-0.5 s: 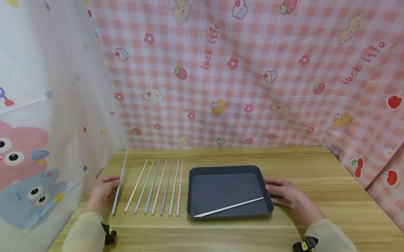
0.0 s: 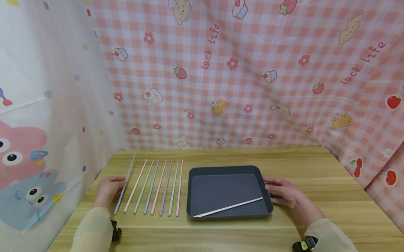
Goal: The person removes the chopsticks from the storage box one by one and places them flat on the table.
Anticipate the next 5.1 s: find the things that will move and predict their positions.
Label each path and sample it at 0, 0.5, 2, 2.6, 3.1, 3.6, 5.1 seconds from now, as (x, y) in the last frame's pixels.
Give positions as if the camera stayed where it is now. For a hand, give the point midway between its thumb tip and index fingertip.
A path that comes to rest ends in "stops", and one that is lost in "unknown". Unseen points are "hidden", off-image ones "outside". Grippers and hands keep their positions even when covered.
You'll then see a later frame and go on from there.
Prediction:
left hand: (129, 179) (129, 180) (128, 181) (135, 171) (155, 167) (175, 168) (223, 203)

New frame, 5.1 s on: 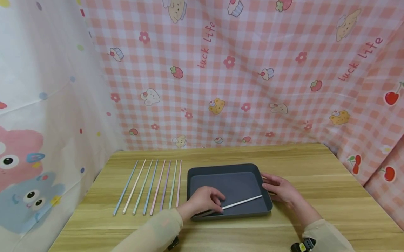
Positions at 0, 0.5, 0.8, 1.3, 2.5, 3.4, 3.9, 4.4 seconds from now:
cream white chopstick: (229, 206) (228, 206) (227, 204) (220, 182) (165, 165) (125, 169) (121, 176) (117, 182)
left hand: (222, 202) (221, 203) (221, 202) (214, 183) (164, 166) (129, 170) unknown

